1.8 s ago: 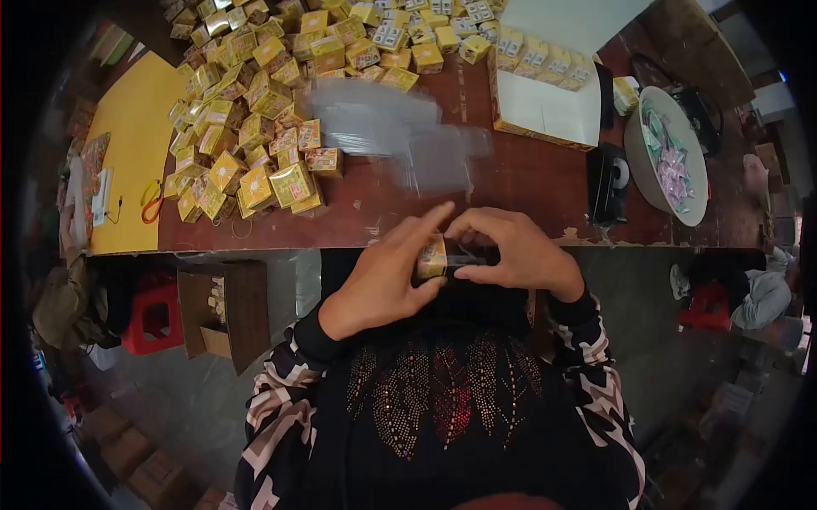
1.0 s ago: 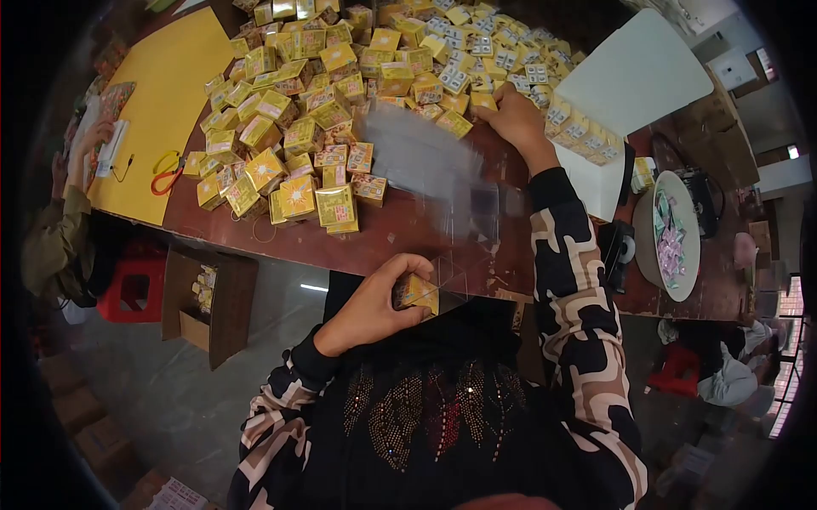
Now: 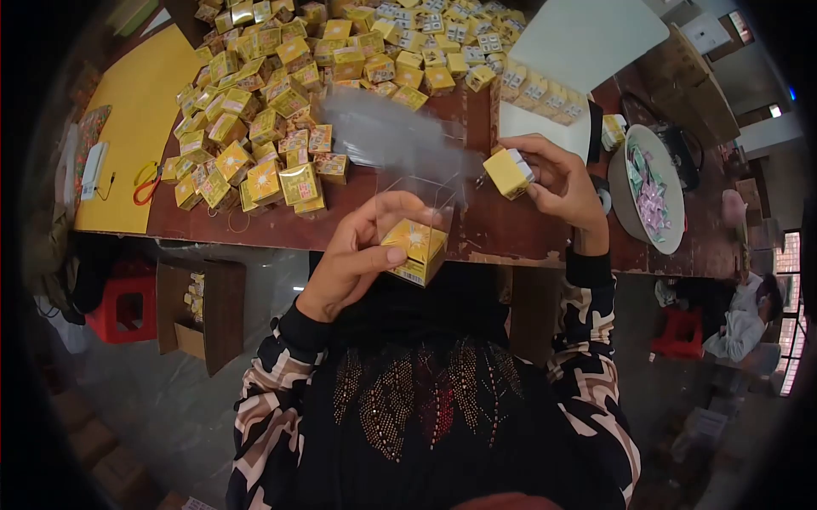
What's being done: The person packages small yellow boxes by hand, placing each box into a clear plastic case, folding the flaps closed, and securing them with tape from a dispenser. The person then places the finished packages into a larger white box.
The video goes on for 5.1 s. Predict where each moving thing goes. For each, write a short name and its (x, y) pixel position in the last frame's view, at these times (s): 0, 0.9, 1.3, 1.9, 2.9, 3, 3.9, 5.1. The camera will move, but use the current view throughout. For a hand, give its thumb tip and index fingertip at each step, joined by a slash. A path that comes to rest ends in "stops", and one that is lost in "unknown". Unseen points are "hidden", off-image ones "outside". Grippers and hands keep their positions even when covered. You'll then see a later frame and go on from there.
small yellow printed box: (414, 251) (413, 250) (416, 253) (433, 282) (443, 284) (441, 292) (438, 330) (438, 330)
clear plastic case: (420, 233) (426, 238) (430, 239) (448, 271) (444, 266) (442, 276) (440, 318) (438, 318)
yellow and white keychain cube: (509, 172) (525, 219) (535, 219) (479, 248) (445, 251) (444, 263) (439, 307) (437, 306)
left hand: (405, 254)/(419, 203) (419, 264)/(417, 223) (424, 266)/(420, 229) (436, 290)/(450, 243) (439, 281)/(424, 210) (443, 291)/(431, 223) (424, 309)/(423, 288) (421, 312)/(427, 293)
right hand: (528, 186)/(506, 143) (522, 231)/(525, 203) (544, 239)/(543, 201) (502, 272)/(478, 217) (451, 277)/(470, 215) (446, 281)/(460, 231) (448, 307)/(451, 302) (448, 309)/(446, 300)

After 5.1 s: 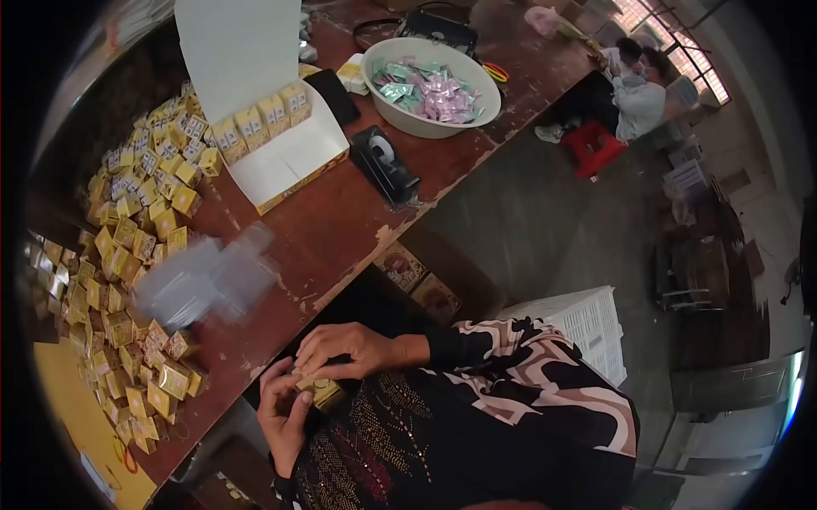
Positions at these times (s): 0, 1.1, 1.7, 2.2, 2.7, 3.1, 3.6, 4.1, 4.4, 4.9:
small yellow printed box: (329, 397) (319, 380) (314, 376) (272, 349) (272, 348) (298, 356) (314, 337) stops
clear plastic case: (320, 389) (305, 367) (299, 362) (269, 337) (269, 337) (287, 345) (311, 344) stops
yellow and white keychain cube: (311, 381) (296, 358) (288, 354) (270, 338) (269, 338) (279, 339) (305, 360) (302, 354) (303, 355) (287, 355)
left hand: (308, 394)/(297, 378) (299, 380)/(289, 368) (287, 376)/(273, 361) (289, 364)/(279, 359) (286, 364)/(272, 358) (292, 361)/(268, 343) (317, 369)/(291, 329) (318, 371)/(288, 334) stops
right hand: (319, 377)/(309, 374) (409, 159)/(408, 165) (425, 187)/(427, 191) (299, 344)/(282, 286) (293, 331)/(284, 300) (299, 355)/(264, 323) (329, 318)/(299, 268) (406, 165)/(406, 172) (407, 169)/(407, 175) (419, 189)/(420, 193)

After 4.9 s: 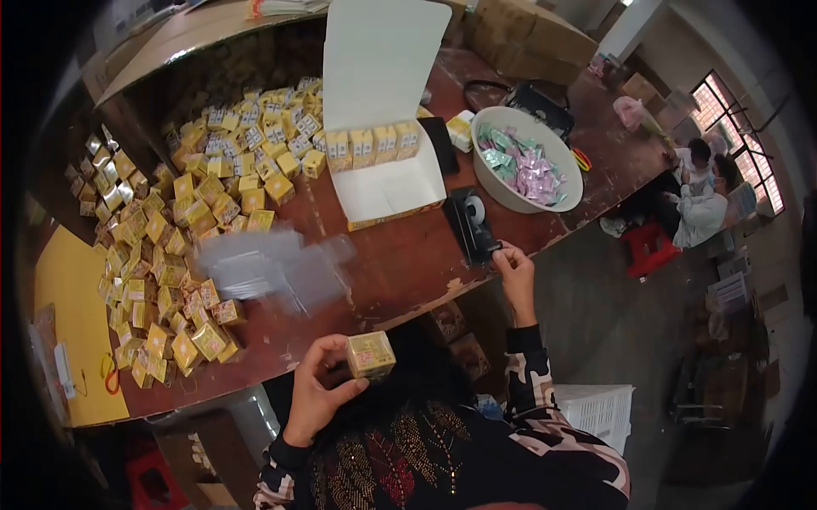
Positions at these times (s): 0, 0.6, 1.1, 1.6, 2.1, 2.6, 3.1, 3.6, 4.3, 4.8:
small yellow printed box: (371, 353) (350, 338) (343, 338) (343, 338) (396, 338) (341, 172) stops
clear plastic case: (369, 356) (343, 343) (336, 343) (340, 343) (385, 323) (350, 168) stops
yellow and white keychain cube: (344, 361) (327, 354) (319, 355) (329, 357) (379, 311) (359, 162) (346, 159) stops
clear plastic case: hidden hidden hidden hidden hidden hidden hidden (316, 261) (300, 287) (306, 382)
left hand: (369, 386)/(351, 344) (348, 372)/(318, 335) (340, 367)/(312, 338) (347, 372)/(319, 335) (364, 353)/(392, 339) (372, 271)/(371, 226) (321, 282)/(304, 236) (314, 275)/(300, 249) (288, 305)/(282, 291) (321, 398)/(285, 359)
right hand: (496, 254)/(495, 258) (414, 318)/(412, 283) (358, 349)/(354, 302) (351, 360)/(337, 326) (392, 311)/(365, 282) (369, 171)/(361, 146) (365, 175)/(364, 145) (368, 256)/(364, 244) (336, 287)/(325, 257) (332, 395)/(301, 358)

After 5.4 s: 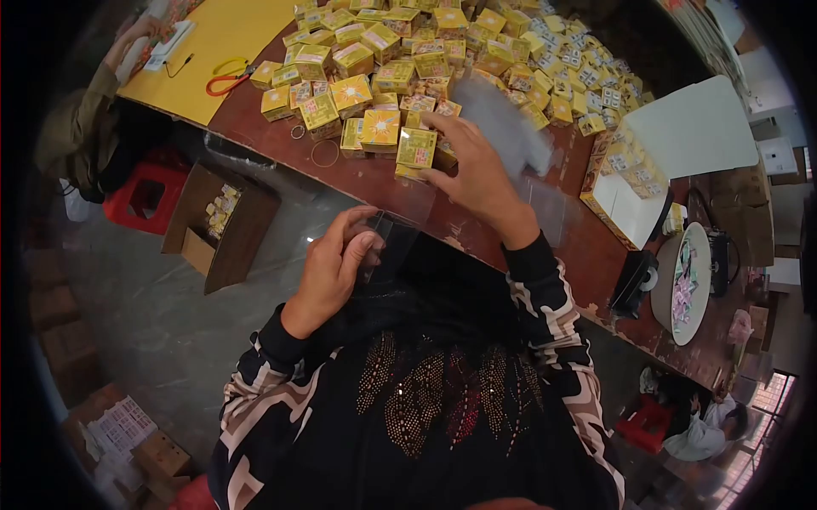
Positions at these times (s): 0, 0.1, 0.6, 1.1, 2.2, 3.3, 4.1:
clear plastic case: (386, 249) (381, 243) (414, 225) (420, 213) (468, 234) (504, 251) (521, 256)
small yellow printed box: (416, 149) (420, 150) (498, 231) (487, 235) (528, 260) (568, 243) (521, 253)
left hand: (370, 235)/(375, 213) (358, 230)/(363, 208) (398, 214)/(409, 191) (409, 238)/(398, 188) (430, 216)/(466, 203) (504, 286)/(511, 237) (512, 279)/(519, 224)
right hand: (428, 164)/(430, 117) (430, 173)/(428, 128) (510, 245)/(488, 215) (481, 252)/(503, 215) (545, 278)/(541, 239) (569, 271)/(596, 248) (527, 279)/(544, 235)

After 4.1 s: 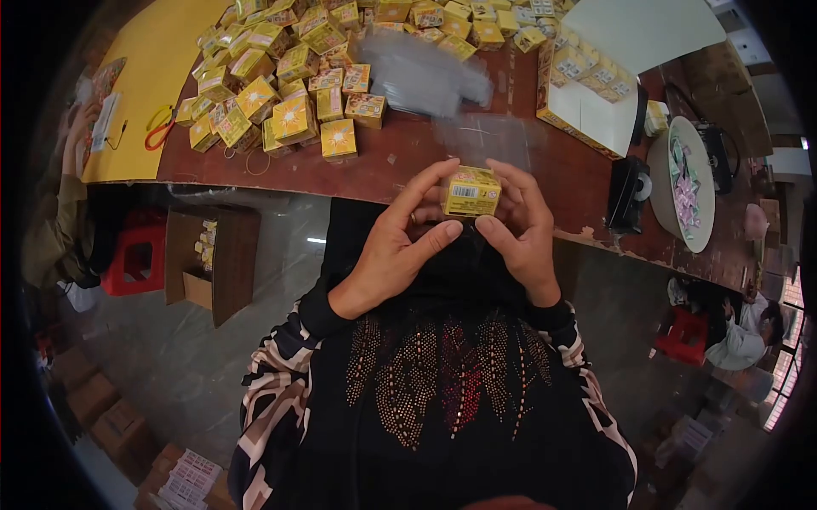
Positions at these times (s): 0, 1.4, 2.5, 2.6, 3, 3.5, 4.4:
clear plastic case: (465, 198) (465, 220) (428, 212) (430, 211) (419, 188) (440, 198) (467, 220)
small yellow printed box: (471, 194) (470, 222) (416, 222) (418, 221) (412, 205) (439, 220) (457, 234)
yellow and white keychain cube: hidden hidden (524, 40) (523, 38) (527, 18) (559, 149) (559, 199)
left hand: (459, 227)/(451, 164) (459, 241)/(465, 193) (418, 240)/(422, 194) (418, 238)/(424, 194) (414, 221)/(411, 174) (429, 230)/(437, 174) (451, 244)/(459, 200)
right hand: (479, 222)/(487, 167) (481, 209)/(482, 204) (529, 34)/(534, 26) (528, 40)/(532, 30) (534, 34)/(535, 8) (563, 174)/(565, 119) (563, 231)/(583, 189)

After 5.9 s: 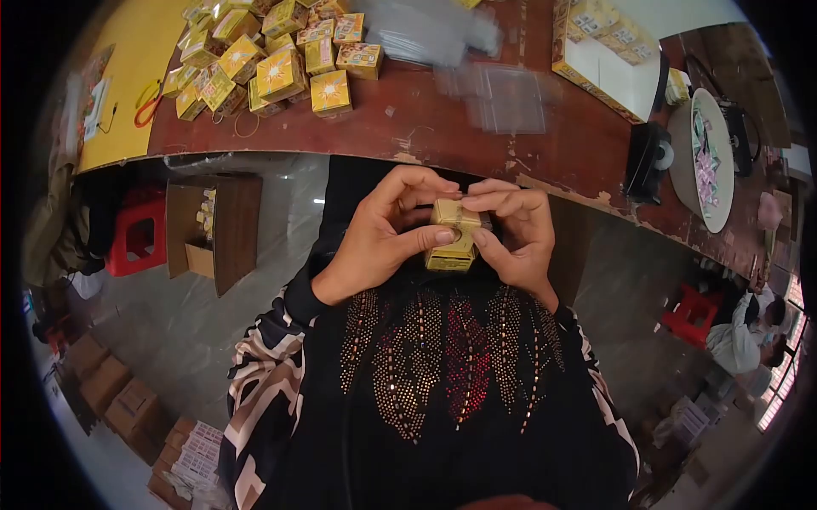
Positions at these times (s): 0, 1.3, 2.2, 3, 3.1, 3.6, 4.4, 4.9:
clear plastic case: (453, 232) (463, 243) (503, 217) (519, 211) (523, 197) (524, 160) (530, 173) (534, 216)
small yellow printed box: (449, 254) (460, 258) (499, 238) (513, 235) (518, 222) (506, 167) (521, 199) (543, 211)
yellow and white keychain cube: (456, 218) (467, 234) (505, 205) (521, 198) (525, 185) (529, 162) (531, 164) (516, 227)
left hand: (452, 231)/(453, 203) (454, 248)/(470, 230) (483, 228)/(494, 211) (494, 216)/(509, 196) (502, 208)/(516, 189) (507, 196)/(524, 192) (511, 198)/(516, 180) (512, 238)/(535, 183)
right hand: (476, 230)/(487, 217) (476, 248)/(486, 237) (659, 190)/(655, 192) (651, 212)/(646, 211) (668, 220)/(665, 218) (556, 209)/(579, 146) (530, 184)/(555, 162) (554, 234)/(581, 152)

